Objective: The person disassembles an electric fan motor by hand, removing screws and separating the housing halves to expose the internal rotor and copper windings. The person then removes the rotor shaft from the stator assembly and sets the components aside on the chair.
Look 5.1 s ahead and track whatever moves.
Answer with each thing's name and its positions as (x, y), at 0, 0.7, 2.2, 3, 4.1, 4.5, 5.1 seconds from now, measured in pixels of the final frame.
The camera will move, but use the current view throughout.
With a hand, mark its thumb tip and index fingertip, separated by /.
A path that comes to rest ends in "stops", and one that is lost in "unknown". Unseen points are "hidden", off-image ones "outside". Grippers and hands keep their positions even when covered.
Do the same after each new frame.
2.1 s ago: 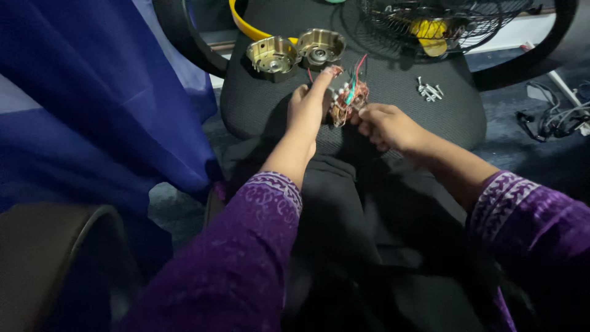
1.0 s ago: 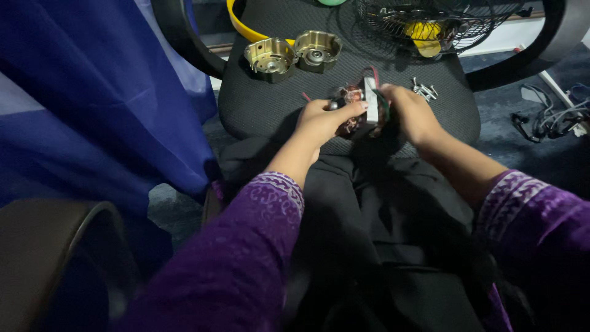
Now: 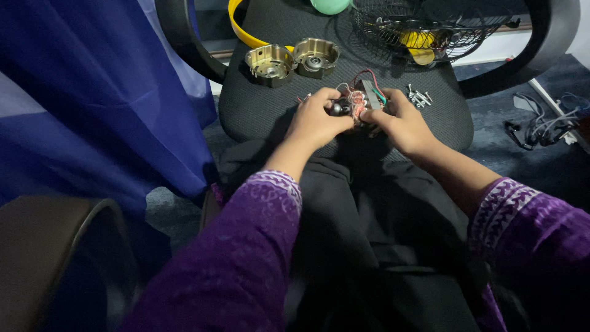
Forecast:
motor stator with copper windings: (366, 105) (364, 112) (358, 112) (352, 107) (337, 102) (335, 104) (340, 108)
metal rotor with shaft: (339, 108) (338, 112) (378, 129) (375, 119) hidden hidden hidden
left hand: (351, 122)/(338, 96) (344, 127)/(334, 99) (363, 148)/(339, 90) (367, 124)/(332, 92) (349, 121)/(323, 74) (344, 126)/(322, 76) (345, 134)/(328, 73)
right hand: (368, 114)/(377, 93) (390, 119)/(385, 113) (379, 124)/(384, 138) (388, 123)/(388, 130) (354, 118)/(350, 111) (352, 124)/(351, 121) (352, 123)/(346, 129)

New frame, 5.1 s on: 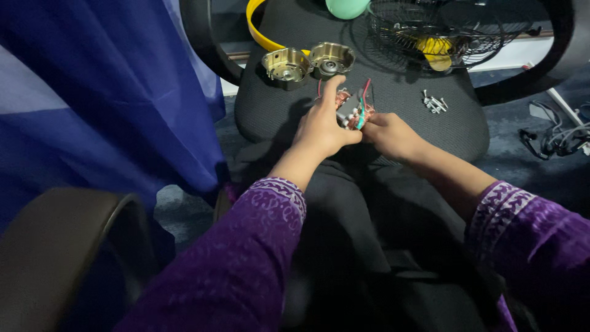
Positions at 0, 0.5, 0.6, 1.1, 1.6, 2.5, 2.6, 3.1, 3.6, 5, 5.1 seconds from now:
motor stator with copper windings: (351, 111) (352, 112) (350, 111) (342, 110) (345, 110) (342, 115) (343, 115) (343, 114) (348, 110) (378, 105) (377, 106)
left hand: (356, 137)/(340, 76) (361, 143)/(342, 78) (359, 141)/(331, 76) (357, 133)/(333, 96) (364, 125)/(329, 87) (313, 107)/(308, 93) (314, 109)/(306, 93) (314, 104)/(305, 84) (316, 102)/(310, 84) (310, 92)/(316, 95) (319, 106)/(319, 101)
right hand: (363, 126)/(357, 132) (363, 126)/(361, 139) (366, 130)/(358, 131) (367, 146)/(353, 115) (361, 141)/(350, 124) (362, 132)/(366, 134) (362, 128)/(365, 132) (362, 122)/(358, 125) (365, 112)/(359, 119) (377, 128)/(377, 103) (377, 128)/(377, 103)

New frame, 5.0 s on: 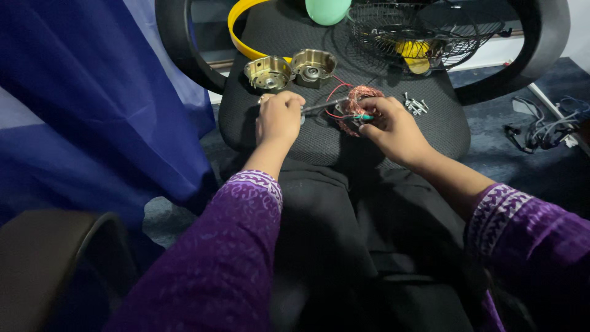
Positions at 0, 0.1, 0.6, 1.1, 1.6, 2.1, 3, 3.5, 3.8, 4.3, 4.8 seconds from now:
metal rotor with shaft: (302, 112) (297, 108) (301, 109) (277, 98) (281, 103) (273, 106) (263, 104) (259, 101) stops
left hand: (296, 99)/(302, 101) (305, 112)/(305, 107) (309, 114)/(307, 109) (278, 103)/(274, 102) (287, 108)/(281, 83) (261, 121)/(247, 98) (246, 104)/(244, 103) (245, 103)/(240, 104) (245, 107)/(236, 107) (291, 110)/(279, 107) (340, 111)/(342, 124)

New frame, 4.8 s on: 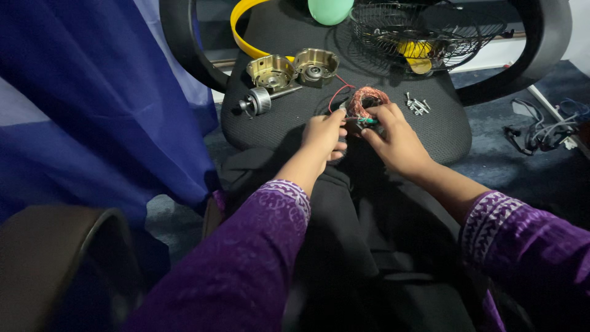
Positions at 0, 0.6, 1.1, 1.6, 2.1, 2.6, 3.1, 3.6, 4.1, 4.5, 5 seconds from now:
motor stator with copper windings: (366, 108) (364, 108) (347, 109) (361, 114) (361, 118) (361, 117) (362, 126) (361, 126) (357, 125) (356, 126) (353, 120)
left hand: (342, 112)/(343, 125) (344, 105)/(345, 113) (337, 93)/(334, 91) (364, 102)/(361, 89) (364, 108)/(357, 91) (376, 139)/(344, 89) (364, 155)/(356, 98) (362, 155)/(354, 97) (358, 154)/(351, 97) (357, 151)/(349, 96) (357, 139)/(343, 97)
right hand: (364, 134)/(369, 112) (365, 124)/(369, 111) (349, 125)/(347, 114) (372, 95)/(365, 82) (373, 102)/(370, 96) (377, 102)/(373, 101) (385, 106)/(380, 104) (386, 121)/(383, 115) (397, 107)/(397, 113) (393, 103)/(392, 113) (394, 105)/(389, 119)

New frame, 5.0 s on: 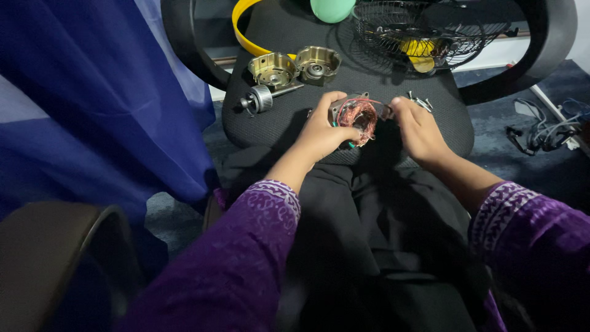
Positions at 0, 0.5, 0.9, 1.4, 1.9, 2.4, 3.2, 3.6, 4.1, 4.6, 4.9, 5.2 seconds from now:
motor stator with copper windings: (355, 119) (352, 112) (343, 111) (346, 109) (360, 102) (356, 96) (366, 104) (364, 104) (357, 106) (354, 109) stops
left hand: (359, 138)/(345, 96) (349, 102)/(339, 92) (331, 93)/(328, 93) (331, 91)/(329, 100) (357, 87)/(348, 90) (358, 104)/(341, 76) (363, 114)/(357, 82) (379, 122)/(358, 87) (374, 119)/(350, 91) (366, 122)/(347, 92) stops
right hand: (396, 104)/(392, 118) (378, 118)/(381, 120) (370, 121)/(372, 105) (346, 119)/(359, 97) (373, 136)/(365, 126) (378, 124)/(366, 121) (385, 108)/(380, 107) (380, 105)/(376, 100) (369, 109)/(362, 98) (370, 115)/(360, 101) (365, 115)/(361, 105) (366, 111)/(368, 105)

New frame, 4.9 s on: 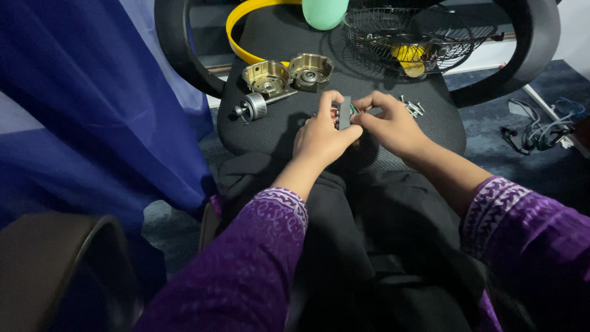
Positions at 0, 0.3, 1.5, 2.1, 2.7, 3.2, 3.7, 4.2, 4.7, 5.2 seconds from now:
motor stator with copper windings: (346, 114) (347, 115) (336, 117) (317, 116) (324, 118) (323, 120) stops
left hand: (358, 129)/(339, 98) (359, 130)/(341, 98) (346, 128)/(326, 114) (303, 105)/(294, 103) (312, 112)/(295, 112) (310, 117)/(296, 119) (311, 119)/(297, 109) (333, 151)/(296, 106) (309, 152)/(290, 129) (305, 143)/(297, 137)
right hand: (357, 119)/(354, 110) (358, 115)/(360, 109) (340, 116)/(343, 110) (366, 109)/(360, 103) (354, 119)/(352, 112) (349, 117)/(347, 121) (343, 133)/(344, 135) (346, 135)/(345, 135) (340, 136)/(346, 133) (340, 137)/(347, 140)

